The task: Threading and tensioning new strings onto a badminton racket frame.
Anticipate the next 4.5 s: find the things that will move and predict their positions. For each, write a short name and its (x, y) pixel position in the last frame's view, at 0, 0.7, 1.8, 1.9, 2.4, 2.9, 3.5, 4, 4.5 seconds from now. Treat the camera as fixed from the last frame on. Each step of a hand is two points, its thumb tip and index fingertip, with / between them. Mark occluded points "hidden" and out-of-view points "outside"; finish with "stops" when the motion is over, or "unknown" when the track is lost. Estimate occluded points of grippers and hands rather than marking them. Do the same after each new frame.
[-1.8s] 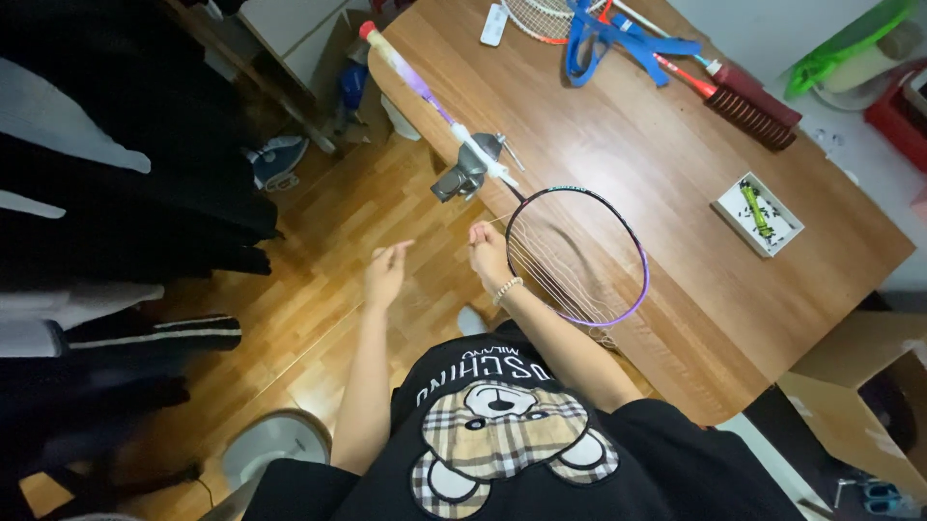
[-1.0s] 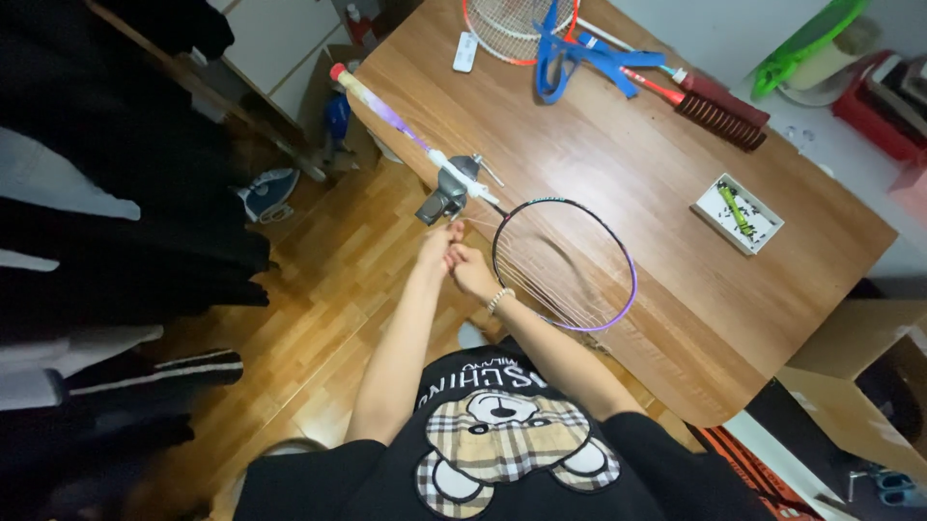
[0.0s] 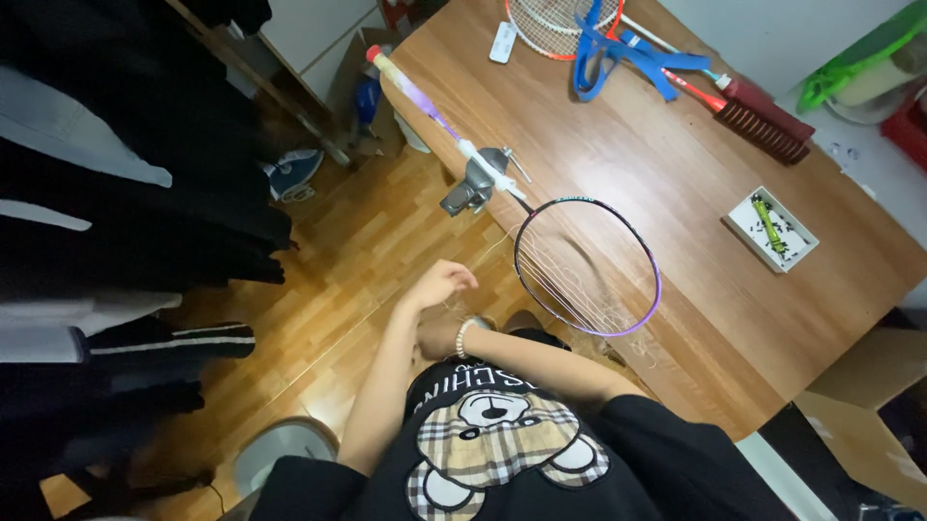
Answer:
thin white racket string: (485, 272) (463, 270) (473, 251) (476, 258) (509, 260) (453, 258) (525, 281) (520, 294) (537, 279)
left hand: (463, 283)/(473, 285) (412, 275)/(425, 275) (424, 262)/(435, 273) (435, 271)/(446, 282) (404, 267)/(415, 276) (312, 334)/(315, 335) (375, 369)/(367, 362) (476, 279)/(481, 274) (447, 244)/(456, 252)
right hand: (425, 355)/(416, 354) (410, 330)/(406, 337) (654, 278)/(677, 277) (616, 297)/(616, 296) (778, 412)/(770, 408) (608, 324)/(601, 331) (474, 268)/(465, 276) (509, 360)/(495, 337) (757, 374)/(764, 384)

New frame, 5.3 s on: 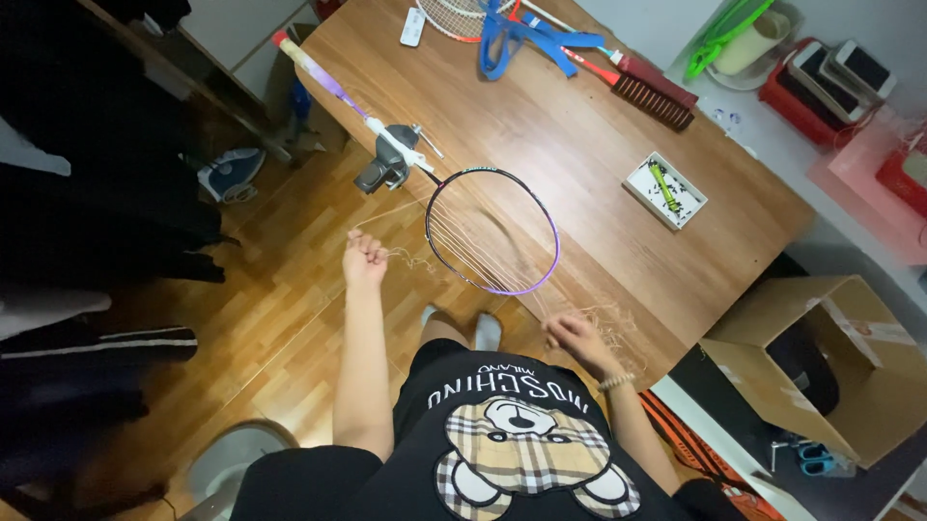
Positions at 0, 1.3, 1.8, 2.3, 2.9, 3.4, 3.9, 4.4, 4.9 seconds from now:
thin white racket string: (456, 243) (417, 221) (426, 213) (421, 209) (498, 230) (497, 229) (492, 227) (449, 214) (475, 231)
purple and black badminton racket: (439, 182) (439, 182) (448, 168) stops
left hand: (354, 230)/(357, 234) (264, 345)/(266, 349) (289, 332)/(292, 332) (271, 348)/(281, 351) (441, 179)/(444, 174) (417, 193)/(425, 192) (425, 177)/(430, 186) (309, 223)/(310, 213) (225, 411)/(226, 408)
right hand: (550, 324)/(544, 334) (567, 273)/(549, 266) (580, 235)/(578, 242) (649, 264)/(662, 261) (559, 240)/(557, 241) (787, 325)/(777, 330) (571, 256)/(573, 252) (646, 289)/(642, 256) (418, 224)/(411, 225)

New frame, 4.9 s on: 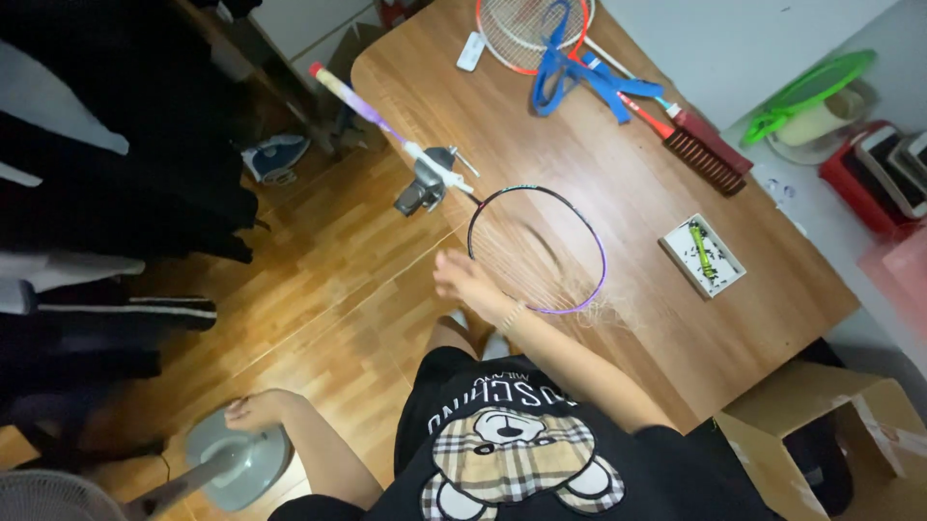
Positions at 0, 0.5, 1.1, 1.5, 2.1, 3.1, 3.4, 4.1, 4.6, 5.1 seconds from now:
thin white racket string: (500, 263) (488, 280) (490, 266) (479, 255) (488, 271) (481, 244) (448, 234) (475, 275) (464, 247) (476, 254)
left hand: (230, 407)/(232, 405) (428, 307)/(445, 297) (274, 310)/(278, 314) (313, 363)/(307, 358) (427, 308)/(443, 288) (279, 281)/(281, 284) (224, 385)/(228, 374) (425, 290)/(438, 288) (345, 277)/(348, 271) (374, 282)/(379, 286)
right hand: (444, 260)/(438, 257) (404, 377)/(403, 386) (496, 309)/(482, 290) (446, 228)/(441, 225) (416, 356)/(407, 361) (700, 364)/(695, 361) (488, 298)/(478, 287) (406, 374)/(395, 379) (440, 287)/(440, 275) (590, 314)/(586, 309)

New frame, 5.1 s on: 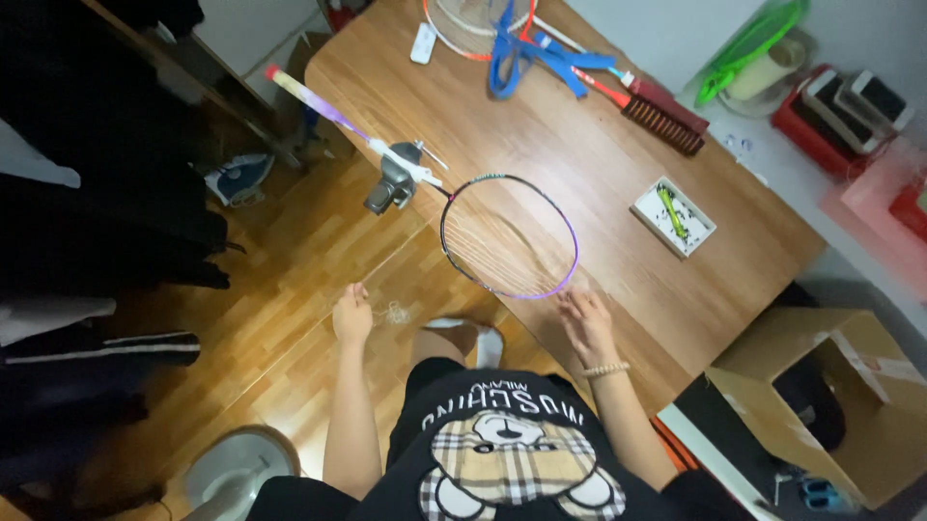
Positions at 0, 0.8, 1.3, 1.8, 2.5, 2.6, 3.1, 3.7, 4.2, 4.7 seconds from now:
thin white racket string: (456, 246) (453, 242) (454, 242) (456, 242) (470, 250) (469, 253) (488, 264) (541, 301) (548, 297) (552, 304)
left hand: (358, 288)/(363, 292) (333, 298)/(340, 303) (325, 311)/(325, 301) (321, 307)/(327, 311) (322, 302)/(334, 311) (324, 303)/(338, 312) (365, 298)/(364, 294) (527, 321)/(528, 318) (557, 310)/(553, 305) (549, 323)/(545, 323)
right hand: (575, 290)/(571, 286) (560, 298)/(553, 295) (691, 308)/(686, 305) (606, 301)/(603, 300) (647, 310)/(644, 303) (644, 317)/(641, 303) (575, 299)/(579, 276) (567, 302)/(568, 290) (569, 301)/(564, 293) (572, 300)/(571, 297)

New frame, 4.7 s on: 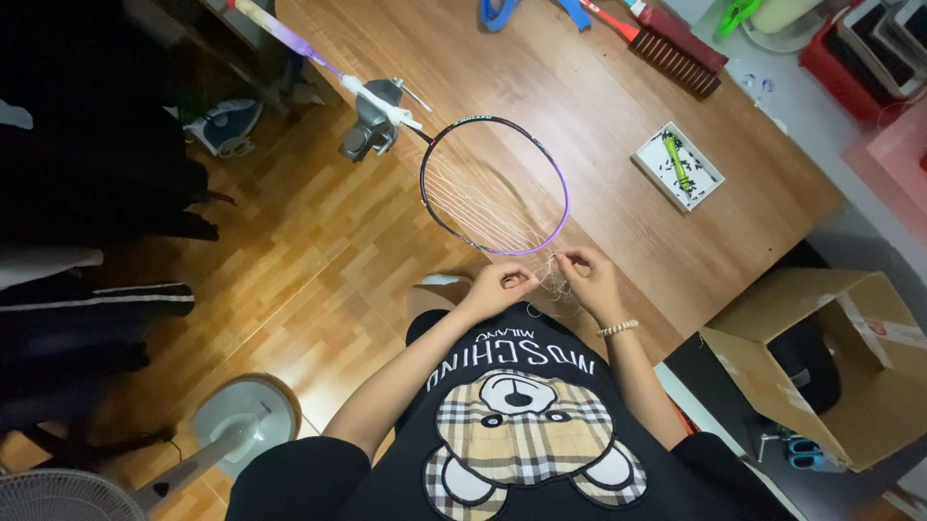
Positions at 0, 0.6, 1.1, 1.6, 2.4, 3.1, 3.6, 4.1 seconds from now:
thin white racket string: (539, 263) (537, 266) (540, 260) (535, 268) (546, 281) (524, 270) (548, 268) (484, 223)
left hand: (535, 283)/(531, 283) (505, 282)/(490, 284) (547, 278)/(550, 272) (542, 283)/(544, 280) (527, 280)/(528, 284) (523, 291)/(533, 291) (479, 266)/(486, 262) (405, 161)/(396, 146)
right hand: (560, 259)/(560, 256) (579, 254)/(578, 254) (565, 261)/(561, 260) (556, 264)/(549, 263) (583, 282)/(587, 283) (532, 287)/(529, 267) (766, 282)/(771, 284) (635, 247)/(643, 232)

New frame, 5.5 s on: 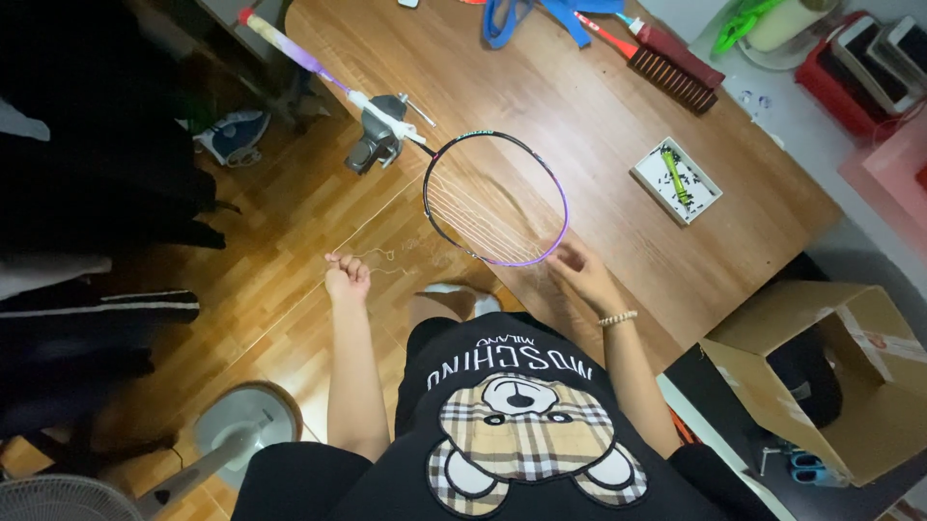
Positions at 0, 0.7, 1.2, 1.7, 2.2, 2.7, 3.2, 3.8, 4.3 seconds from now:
thin white racket string: (456, 224) (464, 220) (455, 218) (458, 226) (457, 220) (473, 226) (468, 216) (466, 229) (479, 232)
left hand: (328, 252)/(334, 257) (310, 252)/(310, 256) (282, 338)/(282, 349) (297, 309)/(295, 318) (307, 316)/(311, 310) (424, 173)/(431, 164) (333, 208)/(340, 203) (207, 324)/(212, 323) (379, 186)/(384, 166)
right hand: (554, 258)/(555, 237) (788, 297)/(771, 302) (560, 263)/(553, 262) (705, 251)/(694, 254) (664, 243)/(651, 248) (548, 265)/(542, 266) (638, 282)/(632, 284) (531, 254)/(531, 243) (552, 258)/(553, 251)

